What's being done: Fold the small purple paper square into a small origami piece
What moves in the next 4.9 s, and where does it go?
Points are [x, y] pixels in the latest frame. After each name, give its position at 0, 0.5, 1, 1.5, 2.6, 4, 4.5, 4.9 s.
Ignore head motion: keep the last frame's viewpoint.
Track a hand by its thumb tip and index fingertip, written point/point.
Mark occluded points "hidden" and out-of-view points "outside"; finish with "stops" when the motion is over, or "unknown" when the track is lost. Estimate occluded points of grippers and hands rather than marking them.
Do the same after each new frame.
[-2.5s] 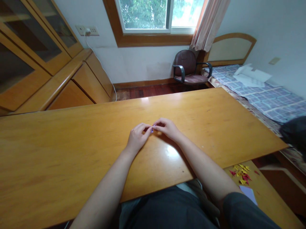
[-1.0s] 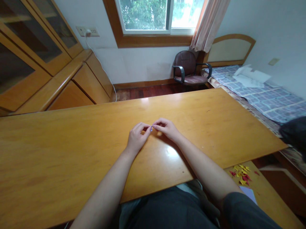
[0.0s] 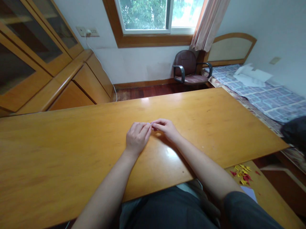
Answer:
small folded purple paper: [152, 125] [152, 125] [151, 127] [151, 128] [149, 131] [151, 132] stops

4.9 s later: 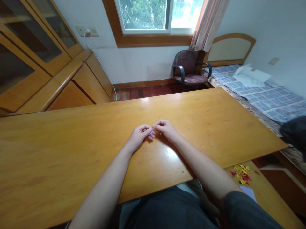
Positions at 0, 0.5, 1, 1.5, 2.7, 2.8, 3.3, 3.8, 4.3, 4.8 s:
small folded purple paper: [152, 132] [151, 131] [152, 131] [151, 130] [150, 129] [150, 129] [152, 125] [151, 127] [152, 128] [153, 130]
left hand: [154, 130]/[153, 132] [153, 129]/[152, 131] [154, 131]/[152, 133] [153, 130]/[151, 132] [151, 130]/[151, 128] [150, 130]/[151, 126] [152, 129]/[151, 124] [150, 126]/[149, 127] [152, 128]/[151, 129] [152, 129]/[152, 131]

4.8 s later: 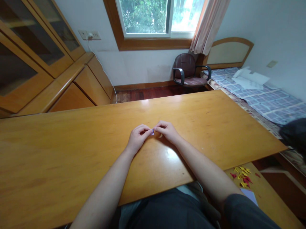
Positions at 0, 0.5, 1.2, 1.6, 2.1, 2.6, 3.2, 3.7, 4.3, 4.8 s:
right hand: [154, 128]/[155, 131] [156, 125]/[156, 129] [153, 129]/[153, 130] [154, 128]/[155, 130] [153, 129]/[153, 129] [154, 129]/[154, 130] [155, 128]/[155, 129] [156, 127]/[155, 129] [159, 124]/[158, 126] [154, 127]/[154, 129]

